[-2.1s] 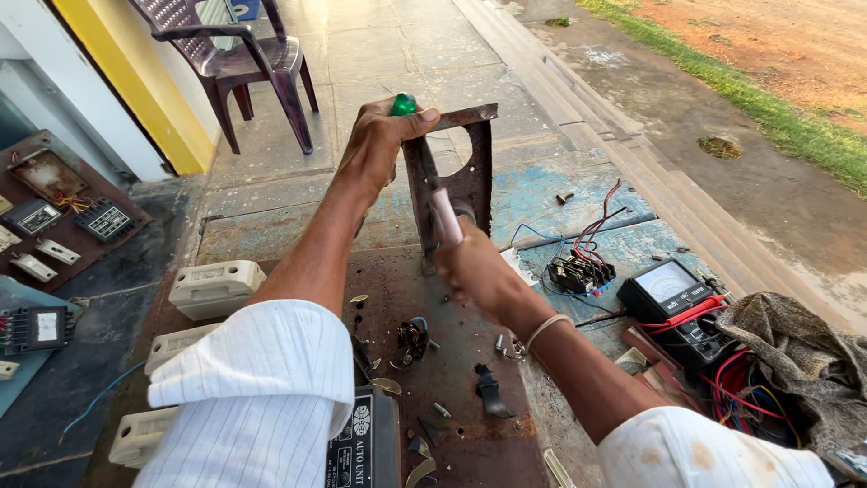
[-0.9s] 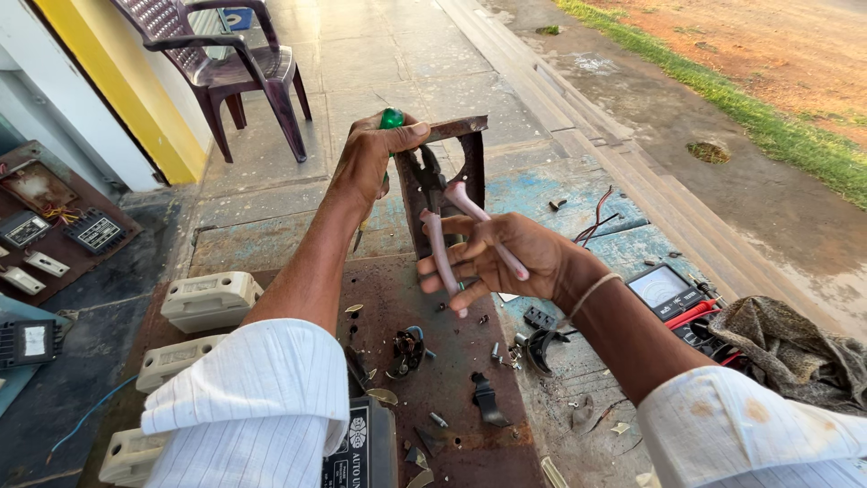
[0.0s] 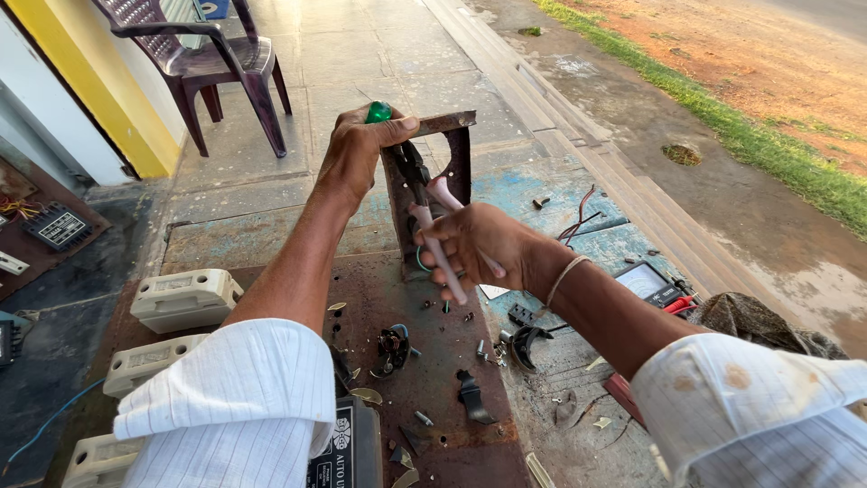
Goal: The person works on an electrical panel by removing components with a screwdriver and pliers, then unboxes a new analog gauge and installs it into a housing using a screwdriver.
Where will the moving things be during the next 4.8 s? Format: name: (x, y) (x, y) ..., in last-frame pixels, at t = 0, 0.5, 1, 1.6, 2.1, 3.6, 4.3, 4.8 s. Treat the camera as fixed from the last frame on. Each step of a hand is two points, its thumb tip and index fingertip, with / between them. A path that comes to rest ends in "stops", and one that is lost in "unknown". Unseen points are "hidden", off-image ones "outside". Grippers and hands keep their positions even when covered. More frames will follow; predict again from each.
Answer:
pink-handled pliers: (431, 203) (432, 205) (439, 202) (444, 200) (449, 199) (473, 179) (418, 208) (441, 203)
green-handled screwdriver: (378, 117) (376, 114) (376, 112) (378, 111) (385, 111) (400, 113) (388, 109) (394, 101)
left hand: (411, 121)/(406, 136) (412, 117)/(404, 135) (413, 115)/(407, 133) (410, 115)/(399, 140) (421, 113)/(392, 141) (436, 120)/(405, 142) (421, 114)/(405, 143) (426, 107)/(396, 137)
right hand: (430, 230)/(422, 242) (440, 237)/(444, 240) (454, 239)/(460, 229) (458, 230)/(471, 214) (458, 236)/(473, 224) (466, 194)/(507, 178) (416, 250)/(408, 239) (450, 234)/(469, 216)

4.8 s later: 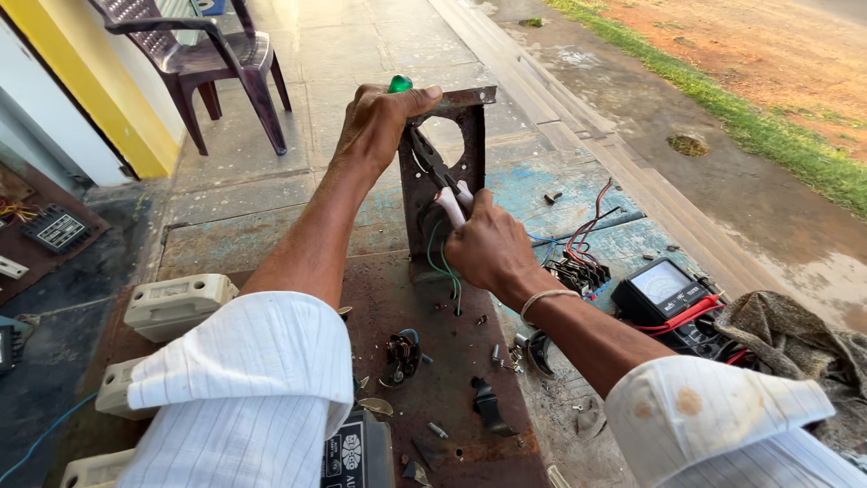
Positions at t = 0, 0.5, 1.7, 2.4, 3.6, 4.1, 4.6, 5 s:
pink-handled pliers: (450, 197) (453, 193) (446, 200) (457, 191) (471, 183) stops
left hand: (434, 94)/(401, 127) (435, 88)/(408, 121) (430, 94)/(427, 119) (431, 103)/(417, 133) (431, 101)/(422, 132) stops
right hand: (460, 230)/(479, 210) (459, 220)/(492, 206) (460, 230)/(427, 218) (458, 219)/(455, 226) (488, 189)/(453, 210) (480, 207)/(447, 225) (478, 189)/(439, 215) (464, 197)/(450, 213)

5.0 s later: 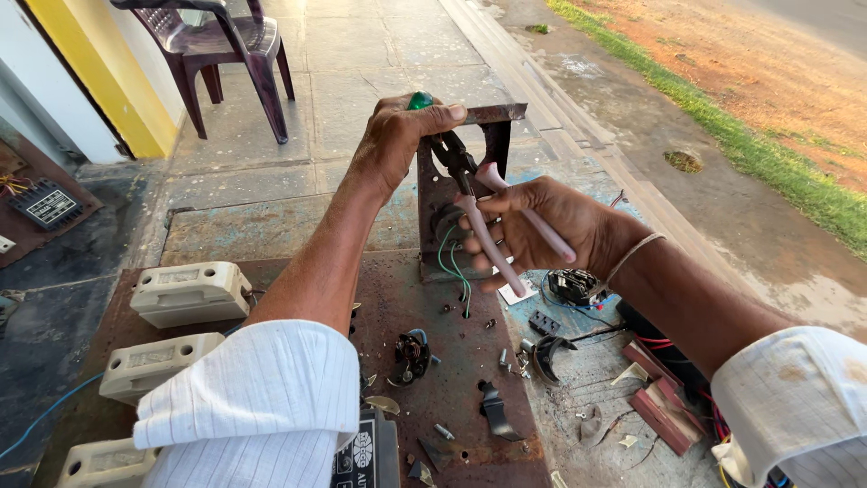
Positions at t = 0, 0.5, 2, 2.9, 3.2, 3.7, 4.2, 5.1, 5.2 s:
pink-handled pliers: (482, 194) (476, 196) (480, 197) (460, 201) (513, 241) (535, 261) (504, 191) (507, 189) (511, 193)
green-handled screwdriver: (419, 103) (415, 100) (415, 104) (406, 102) (405, 90) (434, 82) (459, 105) (477, 81) (478, 85)
left hand: (457, 109)/(444, 132) (450, 109)/(435, 137) (454, 109)/(445, 129) (444, 112)/(409, 140) (441, 99)/(416, 124) (452, 101)/(425, 116) (509, 108)/(465, 119) (516, 110)/(469, 118) (515, 112)/(464, 121)
right hand: (479, 203)/(464, 218) (476, 231)/(471, 231) (476, 213)/(461, 214) (466, 237)/(480, 221) (515, 247)/(532, 223) (549, 292)/(521, 280) (520, 217)/(473, 210) (521, 190)/(480, 208) (516, 189)/(479, 211)

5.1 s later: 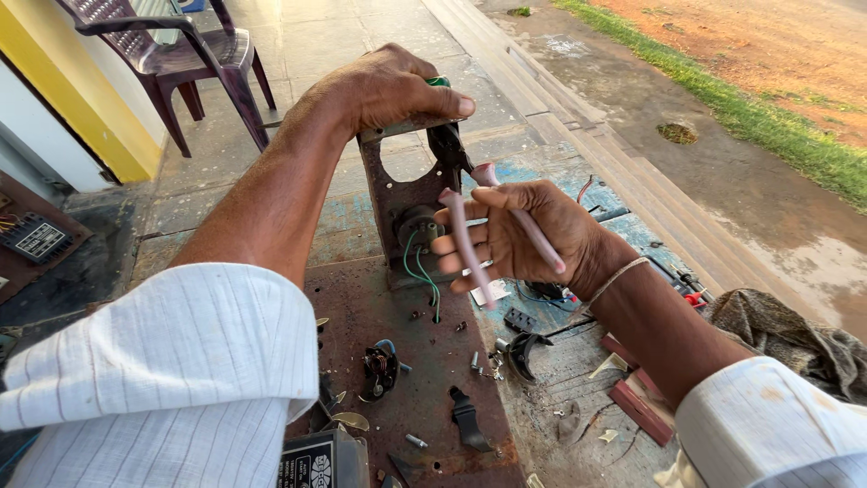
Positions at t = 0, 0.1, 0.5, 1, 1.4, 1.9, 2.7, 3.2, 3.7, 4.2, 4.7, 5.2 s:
pink-handled pliers: (471, 194) (476, 197) (470, 198) (472, 208) (471, 212) (475, 211) (474, 251) (565, 345) (638, 433) (639, 450) (640, 473) (640, 473)
green-handled screwdriver: (433, 83) (436, 86) (436, 83) (439, 82) (430, 90) (444, 86) (427, 80) (430, 110) (450, 254) (441, 251) (376, 332) (389, 374)
black plastic casing fragment: (466, 419) (466, 419) (466, 419) (466, 419) (466, 419) (466, 419) (466, 419) (466, 419) (466, 419) (466, 419) (466, 419) (480, 437)
left hand: (476, 110)/(432, 120) (475, 112)/(427, 125) (478, 109)/(422, 124) (475, 107)/(415, 122) (474, 116)/(419, 133) (483, 110)/(422, 125) (467, 92)/(407, 116) (484, 134)/(426, 145) (519, 299)/(469, 231) (473, 282)/(466, 225) (376, 343)/(379, 313) (381, 393)/(396, 354)
right hand: (485, 193)/(446, 215) (480, 193)/(444, 218) (463, 252)/(461, 230) (474, 247)/(487, 218) (472, 249)/(488, 218) (490, 246)/(499, 216) (479, 272)/(487, 230) (572, 356)/(551, 336) (626, 448)/(619, 427) (550, 408)/(560, 361) (433, 348)/(428, 332) (481, 477)/(466, 427)

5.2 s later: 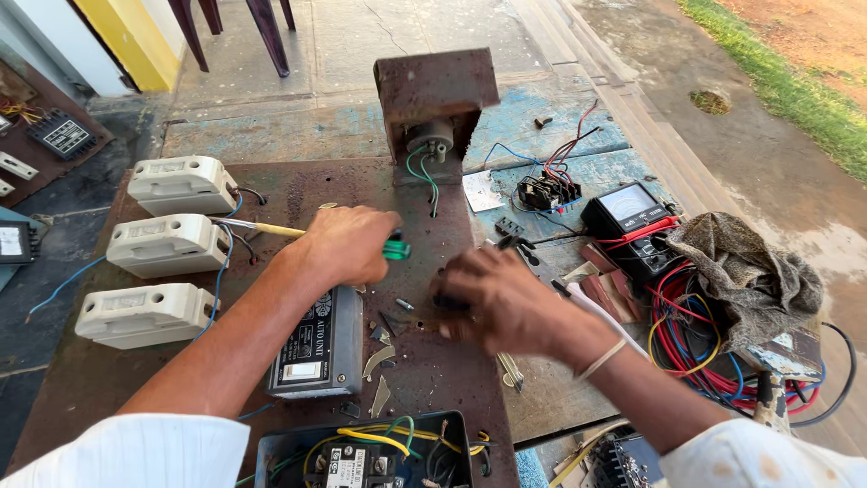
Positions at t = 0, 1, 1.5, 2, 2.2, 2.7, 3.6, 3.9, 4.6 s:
green-handled screwdriver: (379, 248) (354, 241) (367, 221) (382, 236) (417, 270) (362, 259) (339, 266) (342, 270) (358, 276)
left hand: (370, 260)/(387, 234) (346, 252)/(351, 212) (372, 243)/(381, 221) (377, 248)/(395, 242) (399, 285)/(428, 280) (359, 285)/(374, 268) (353, 282)/(347, 271) (354, 281)/(344, 277) (373, 284)/(369, 279)
right hand: (446, 326)/(439, 289) (468, 259)/(465, 233) (412, 313)/(403, 283) (412, 269)/(416, 251) (488, 222)/(492, 206) (444, 272)/(443, 251) (373, 313)/(368, 291) (478, 247)/(486, 230) (480, 316)/(479, 299)

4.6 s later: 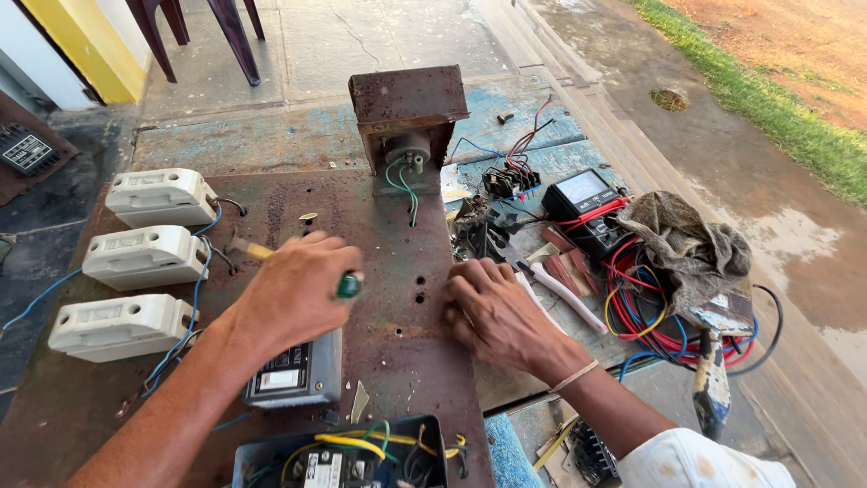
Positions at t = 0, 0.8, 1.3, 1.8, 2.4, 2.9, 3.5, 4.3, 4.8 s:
green-handled screwdriver: (335, 279) (434, 301) (461, 291) hidden hidden hidden hidden outside outside
white cardboard box: hidden hidden hidden hidden hidden (246, 308) (263, 306) outside outside
left hand: (349, 287)/(346, 282) (431, 360)/(453, 334) (476, 352)/(479, 337) (527, 290)/(515, 282) (429, 350)/(432, 340) (244, 337)/(228, 320) (281, 356)/(218, 315) outside outside
right hand: (454, 313)/(453, 297) (470, 262)/(466, 235) (501, 205)/(501, 191) (540, 270)/(546, 250) (437, 439)/(447, 344) outside/(204, 486) outside outside outside

